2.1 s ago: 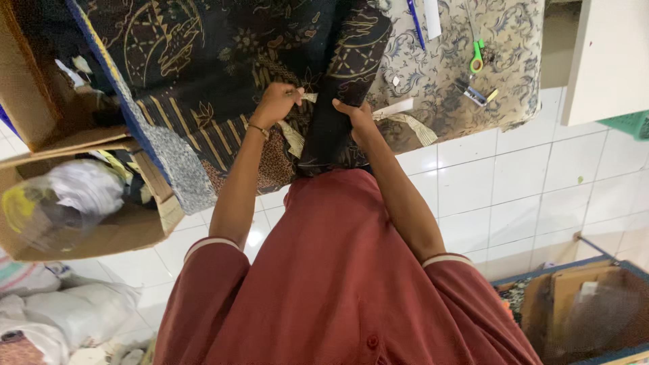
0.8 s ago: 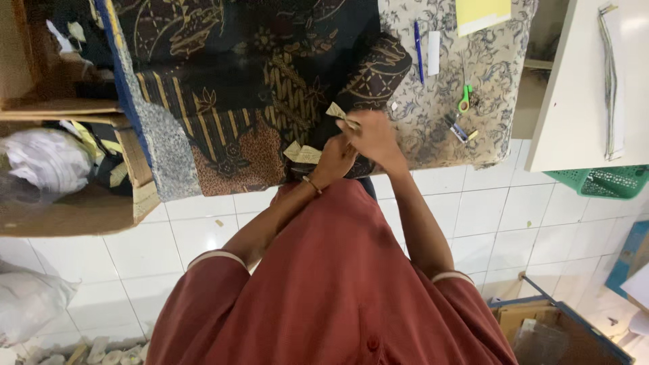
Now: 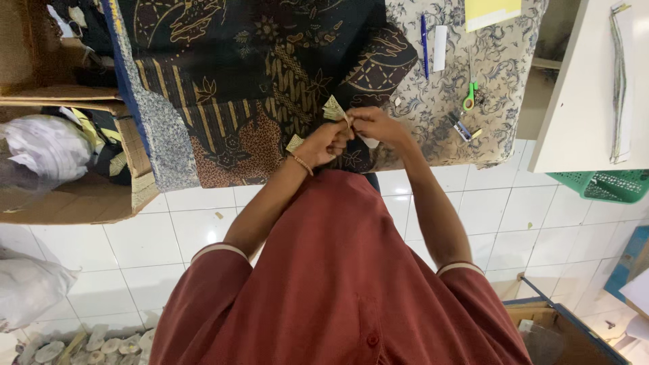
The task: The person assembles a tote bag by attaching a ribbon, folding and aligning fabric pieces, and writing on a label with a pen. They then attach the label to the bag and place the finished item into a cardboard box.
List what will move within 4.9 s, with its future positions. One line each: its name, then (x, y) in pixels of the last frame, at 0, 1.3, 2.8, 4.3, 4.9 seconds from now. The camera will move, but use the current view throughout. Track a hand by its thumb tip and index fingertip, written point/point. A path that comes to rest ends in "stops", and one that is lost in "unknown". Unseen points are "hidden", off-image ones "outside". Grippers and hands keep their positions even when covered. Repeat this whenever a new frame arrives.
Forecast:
rolled dark batik fabric bundle: (367, 89) (383, 77) (381, 73) (354, 116) (344, 87)
cream patterned ribbon: (339, 114) (359, 93) (365, 99) (333, 109) (352, 130)
white paper label: (369, 141) (366, 102) hidden (324, 88) (366, 100)
left hand: (348, 120)/(349, 134) (355, 75)/(359, 83) (348, 95)/(356, 80) (337, 122)/(335, 118) (366, 128)/(338, 116)
right hand: (354, 124)/(349, 127) (379, 111)/(379, 112) (352, 89)/(346, 79) (405, 103)/(413, 93) (401, 108)/(403, 109)

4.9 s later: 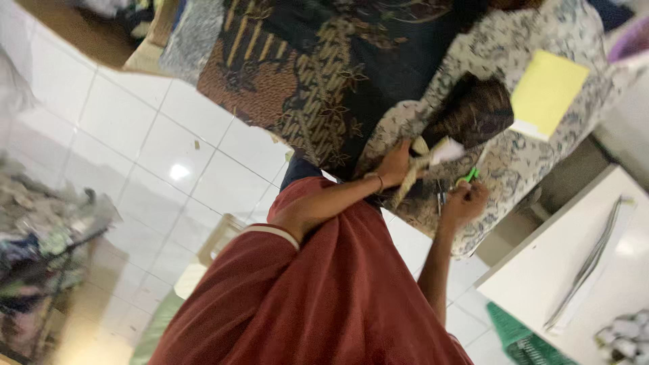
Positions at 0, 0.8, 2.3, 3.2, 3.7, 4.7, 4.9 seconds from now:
rolled dark batik fabric bundle: (451, 127) (362, 134) stops
cream patterned ribbon: (418, 162) (360, 158) stops
white paper label: (446, 151) (376, 158) stops
dark batik fabric panel: (324, 61) (324, 61) (310, 25) (267, 28) outside (267, 36) (266, 41)
left hand: (423, 169)/(407, 141) (287, 94)/(281, 48) outside outside outside outside outside
right hand: (465, 180)/(466, 183) (312, 71)/(313, 79) (387, 96)/(388, 116) (417, 79)/(416, 71) (444, 141)/(444, 133) (398, 62)/(404, 65) (324, 34)/(350, 25)

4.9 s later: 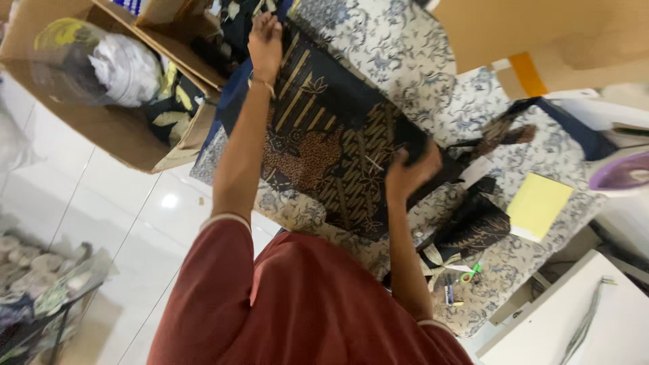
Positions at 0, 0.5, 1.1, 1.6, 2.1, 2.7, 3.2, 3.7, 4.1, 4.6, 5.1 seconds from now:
dark batik fabric panel: (340, 147) (345, 160) (371, 178) (412, 192) (414, 199) (404, 211) (390, 206) (387, 195) (397, 206) (386, 204) (388, 200)
left hand: (278, 25)/(271, 15) (328, 181)/(310, 154) (299, 170)/(292, 162) (406, 256)/(422, 237) (408, 266)/(417, 254) (328, 213)/(338, 211) (295, 221)/(302, 213) (308, 198)/(310, 188) (296, 197)/(295, 195) (295, 223)/(298, 213) (302, 197)/(291, 183)
right hand: (403, 148)/(427, 142) (326, 77)/(337, 49) (387, 125)/(383, 119) (480, 214)/(468, 194) (423, 172)/(447, 160) (417, 151)/(438, 149) unknown

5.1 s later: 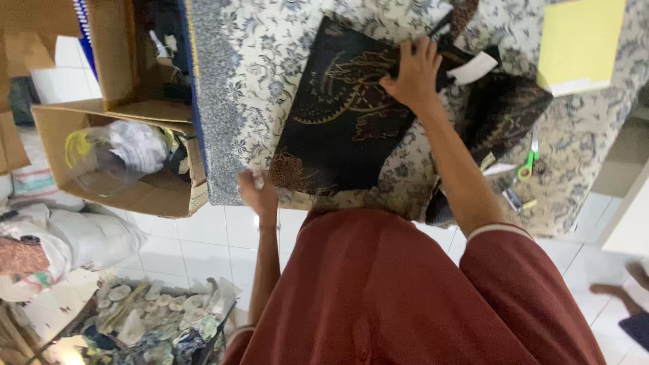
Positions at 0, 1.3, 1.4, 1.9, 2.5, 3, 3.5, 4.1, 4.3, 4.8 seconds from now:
dark batik fabric panel: (350, 109) (309, 103) (304, 100) (317, 106) (357, 108) (365, 106) (386, 87) stops
long dark batik fabric strip: (461, 20) (461, 20) (461, 20) (461, 20) (461, 20) (461, 20) (534, 9) (565, 32) (615, 63) (540, 273)
white paper label: (473, 68) (473, 68) (473, 68) (473, 68) (473, 68) (473, 68) (473, 68) (530, 80) (501, 100) (425, 153)
left hand: (264, 170)/(248, 165) (325, 143)/(293, 118) (329, 140)/(291, 114) (267, 115)/(267, 93) (384, 101)/(376, 76) (393, 67)/(369, 30) (421, 162)/(406, 132) (419, 176)/(421, 141) (399, 136)/(387, 110) (358, 151)/(364, 146)
right hand: (390, 75)/(404, 41) (302, 118)/(299, 91) (296, 106)/(300, 81) (252, 83)/(267, 47) (378, 131)/(389, 117) (377, 147)/(387, 127) (430, 64)/(443, 45) (397, 98)/(398, 100) (404, 115)/(407, 115) (383, 173)/(379, 157)

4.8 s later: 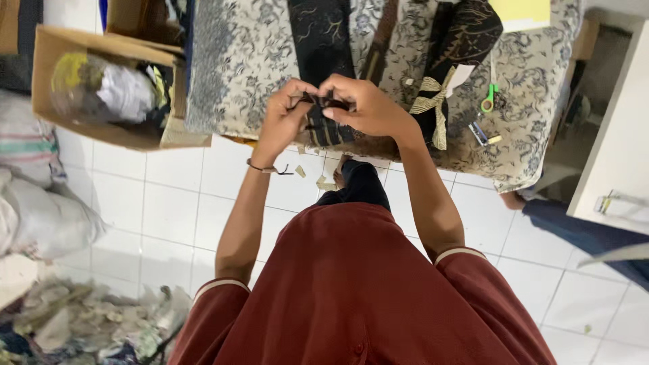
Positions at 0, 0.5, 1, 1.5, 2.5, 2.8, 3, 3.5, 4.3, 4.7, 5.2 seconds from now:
long dark batik fabric strip: (377, 51) (335, 57) (315, 70) (306, 60) (300, 62) (296, 59) (294, 57) (308, 67) (319, 81) (275, 113) (231, 120)
white paper label: (338, 83) (296, 97) (270, 111) (258, 116) (249, 116) (250, 120) (254, 118) (260, 125) (238, 134) (179, 153) (190, 153)
left hand: (309, 104)/(314, 96) (233, 101)/(229, 93) (257, 106)/(265, 113) (245, 104)/(239, 97) (238, 101)/(237, 98) (238, 102)/(245, 99) (238, 103)/(250, 103) (238, 107)/(258, 111) (224, 104)/(240, 113) (165, 127)/(174, 131) (181, 136)/(184, 133)
right hand: (326, 113)/(323, 100) (308, 97)/(310, 105) (282, 117)/(269, 101) (272, 121)/(261, 106) (268, 124)/(257, 116) (259, 127)/(251, 122) (255, 119)/(246, 121) (265, 122)/(264, 138) (268, 137)/(269, 130) (254, 121)/(262, 124) (261, 110)/(266, 113)

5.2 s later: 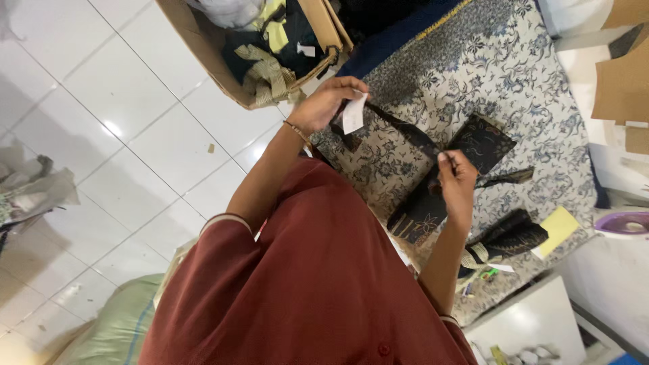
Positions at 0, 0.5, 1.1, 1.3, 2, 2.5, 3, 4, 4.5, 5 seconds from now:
rolled dark batik fabric bundle: (499, 241) (499, 241) (499, 241) (499, 241) (499, 241) (499, 241) (499, 241) (499, 241) (521, 214) (498, 192)
white paper label: (500, 268) (500, 268) (500, 268) (500, 268) (500, 268) (500, 268) (500, 268) (500, 268) (491, 206) (456, 179)
long dark batik fabric strip: (431, 150) (455, 137) (506, 68) (545, 54) (578, 91) (471, 58) stops
white paper label: (354, 114) (405, 130) (281, 49) (265, 39) (265, 46) (338, 75) (368, 116) (411, 144) (447, 178) (434, 175)
left hand: (363, 93)/(367, 93) (417, 103)/(426, 105) (287, 16)/(290, 14) (259, 12)/(259, 5) (251, 42)/(250, 38) (334, 68)/(332, 63) (373, 111)/(372, 113) (421, 135)/(420, 134) (456, 172)/(452, 171) (443, 169)/(440, 171)
right hand: (439, 155)/(437, 159) (426, 119)/(414, 117) (628, 101)/(578, 113) outside/(611, 118) (623, 79)/(613, 87) (350, 152)/(350, 145) (473, 227)/(478, 224) (492, 274)/(497, 271) (485, 202)/(513, 219) (505, 212)/(510, 213)

